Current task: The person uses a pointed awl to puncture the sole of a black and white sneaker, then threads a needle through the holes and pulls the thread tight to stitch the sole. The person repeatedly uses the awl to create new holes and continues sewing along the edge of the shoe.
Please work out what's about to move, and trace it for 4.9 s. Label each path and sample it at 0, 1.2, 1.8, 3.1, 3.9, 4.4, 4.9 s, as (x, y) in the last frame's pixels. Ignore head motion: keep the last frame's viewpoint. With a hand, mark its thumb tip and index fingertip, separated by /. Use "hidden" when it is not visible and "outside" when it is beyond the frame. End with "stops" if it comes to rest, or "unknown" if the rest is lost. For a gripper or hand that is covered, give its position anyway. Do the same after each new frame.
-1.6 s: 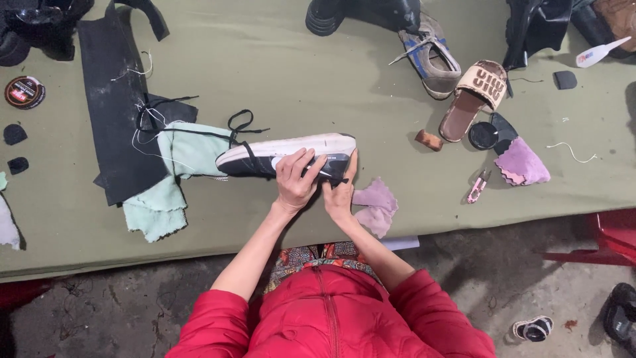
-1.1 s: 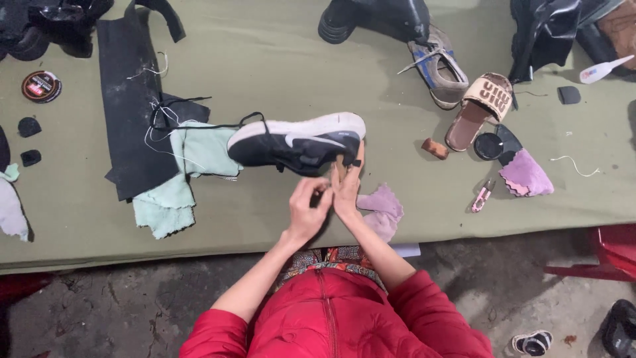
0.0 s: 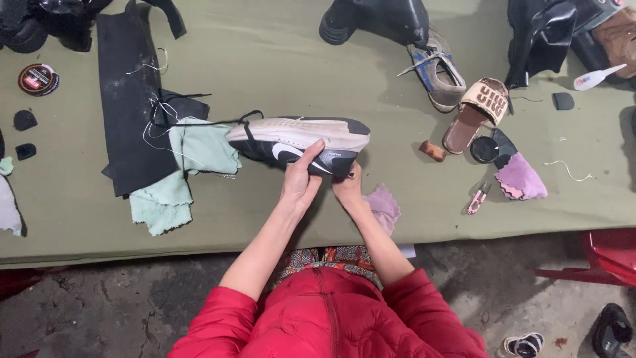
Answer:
black and white sneaker: (298, 145) (295, 137) (299, 119) (295, 123) (317, 145) (314, 148) (312, 148)
wooden-handled awl: hidden (331, 166) (345, 130) (332, 111) (352, 160) stops
white stitching thread: hidden hidden hidden hidden hidden (180, 152) (250, 118)
left hand: (324, 142)/(318, 132) (329, 122)/(325, 132) (352, 149)/(343, 134) (322, 100)/(322, 96) (275, 167)/(274, 164) (172, 153)/(174, 153) (133, 75)/(141, 93)
right hand: (336, 167)/(331, 156) (325, 163)/(324, 160) (346, 145)/(348, 145) (324, 116)/(340, 121) (349, 160)/(355, 154) stops

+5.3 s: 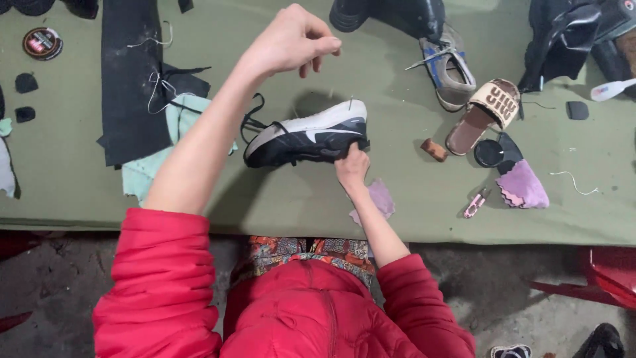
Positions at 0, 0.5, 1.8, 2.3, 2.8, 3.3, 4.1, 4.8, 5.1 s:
wooden-handled awl: (346, 154) (343, 154) (343, 155) (344, 156) (343, 154) (347, 154) (341, 172) stops
white stitching thread: (340, 60) (391, 76) (342, 93) (358, 83) (339, 62) (334, 75) (349, 102) (339, 114) (342, 122)
left hand: (335, 45)/(333, 60) (390, 67)/(385, 78) (342, 93)/(338, 93) (350, 71)/(350, 75) (334, 45)/(334, 57) (326, 62)/(327, 71) (349, 89)/(348, 98) (336, 110)/(336, 111) (336, 113)/(338, 115)
right hand: (344, 154)/(351, 150) (341, 152)/(349, 151) (342, 155)/(350, 153) (342, 153)/(350, 152) (341, 151)/(349, 151) (344, 153)/(351, 148) (335, 183)/(351, 168) (374, 174)/(366, 170) (362, 150)/(356, 141)

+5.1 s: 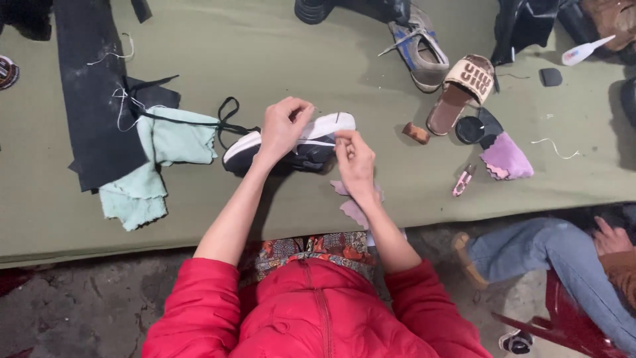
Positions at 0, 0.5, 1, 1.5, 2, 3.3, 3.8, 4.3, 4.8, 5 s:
black and white sneaker: (296, 145) (296, 145) (296, 145) (296, 145) (296, 145) (296, 145) (296, 145) (288, 139) (278, 119) (275, 113)
wooden-handled awl: (329, 164) (329, 164) (329, 164) (329, 164) (329, 164) hidden hidden (335, 150) (319, 110) (316, 102)
white stitching thread: (318, 117) (337, 117) (333, 114) (330, 110) (332, 108) (335, 128) (334, 125) (330, 100) (305, 76) (300, 76)
left hand: (311, 110)/(313, 111) (334, 115)/(337, 116) (320, 115)/(320, 111) (318, 111)/(320, 106) (317, 108)/(318, 104) (331, 137)/(327, 136) (334, 125)/(333, 125) (328, 118)/(324, 117) (300, 82)/(296, 85) (294, 78)/(290, 82)
right hand: (342, 144)/(335, 135) (341, 131)/(334, 122) (346, 119)/(346, 117) (342, 114)/(340, 110) (345, 110)/(344, 108) (338, 127)/(338, 128) (334, 139)/(332, 140) (325, 159)/(336, 140) (316, 124)/(325, 97) (309, 114)/(318, 94)

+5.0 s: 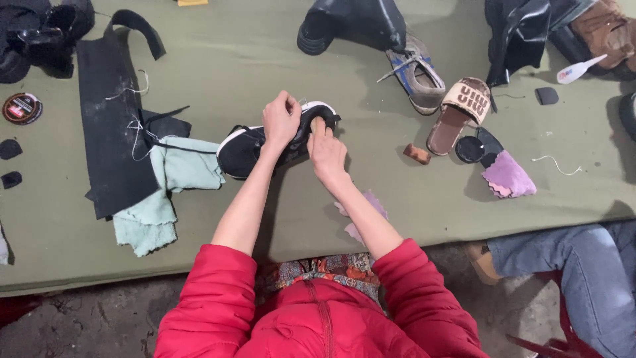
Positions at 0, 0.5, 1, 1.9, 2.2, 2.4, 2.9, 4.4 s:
black and white sneaker: (278, 139) (278, 138) (290, 151) (290, 158) (282, 166) stops
wooden-handled awl: (317, 126) (322, 131) (330, 159) (323, 180) stops
white stitching thread: (302, 102) (304, 102) (321, 110) (322, 125) (320, 118) (312, 121) (317, 119) (320, 122)
left hand: (296, 104)/(292, 108) (299, 106)/(296, 108) (314, 120)/(313, 118) (310, 122)/(310, 121) (311, 116)/(312, 113) (301, 117)/(300, 116) (306, 112)/(306, 110) (315, 117)/(322, 116)
right hand: (312, 137)/(319, 119) (321, 135)/(322, 122) (329, 157)/(335, 146) (338, 143)/(341, 132) (320, 138)/(318, 126) (324, 145)/(323, 126) (323, 128)/(323, 127) (321, 129)/(322, 127)

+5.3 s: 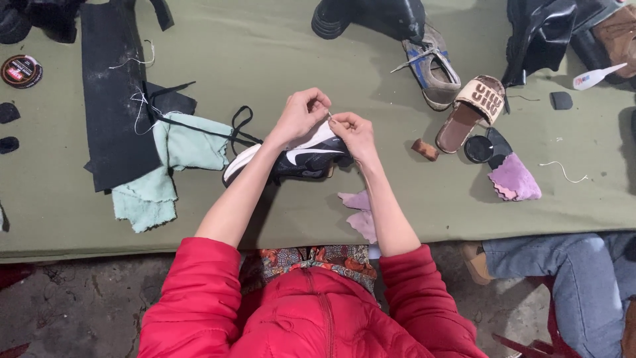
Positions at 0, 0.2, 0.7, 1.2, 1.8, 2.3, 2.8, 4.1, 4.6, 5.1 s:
black and white sneaker: (291, 155) (291, 155) (292, 155) (290, 149) (288, 142) (282, 140) (281, 142) (286, 145) stops
wooden-handled awl: (330, 172) (330, 172) (330, 172) (330, 166) (328, 150) (326, 142) (326, 142) (329, 159) stops
white stitching thread: (329, 113) (330, 114) (329, 115) (325, 110) (317, 99) (311, 96) (310, 96) (303, 104) (310, 104) (315, 107)
left hand: (326, 113)/(329, 106) (326, 114)/(330, 107) (321, 113)/(326, 113) (327, 128)/(323, 113) (322, 156)/(315, 103) (321, 135)/(305, 101) (320, 132)/(302, 100) (302, 128)/(295, 101) (305, 101)/(312, 87) (308, 108)/(310, 105)
right hand: (329, 124)/(332, 119) (329, 123)/(332, 119) (352, 136)/(348, 134) (326, 171)/(335, 151) (323, 159)/(331, 145) (325, 150)/(323, 153) (322, 154)/(333, 158) (318, 104)/(321, 103) stops

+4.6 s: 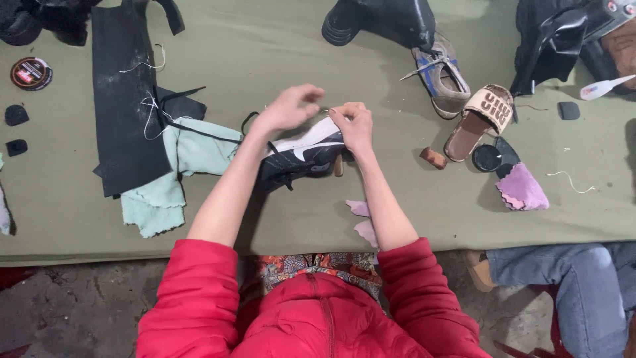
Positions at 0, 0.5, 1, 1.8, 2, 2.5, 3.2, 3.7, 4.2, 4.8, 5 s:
white stitching thread: (321, 111) (325, 114) (324, 116) (315, 114) (313, 115) (327, 113) (329, 112) (333, 114) (332, 115) (330, 109) (328, 109)
left hand: (316, 109)/(323, 94) (319, 115)/(321, 112) (318, 114)/(317, 116) (301, 110)/(299, 116) (295, 112)/(295, 117) (324, 121)/(328, 111) (325, 111)/(326, 112) (327, 114)/(328, 110) (325, 113)/(327, 109) (320, 110)/(327, 104) (319, 109)/(325, 104)
right hand: (331, 113)/(333, 112) (331, 113)/(333, 114) (332, 113)/(333, 115) (331, 112)/(333, 115) (332, 113)/(333, 115) (332, 112)/(334, 116) (334, 112)/(335, 118) (343, 115)/(336, 114) (336, 123)/(336, 118) (357, 153)/(351, 149) (352, 170)/(347, 166)

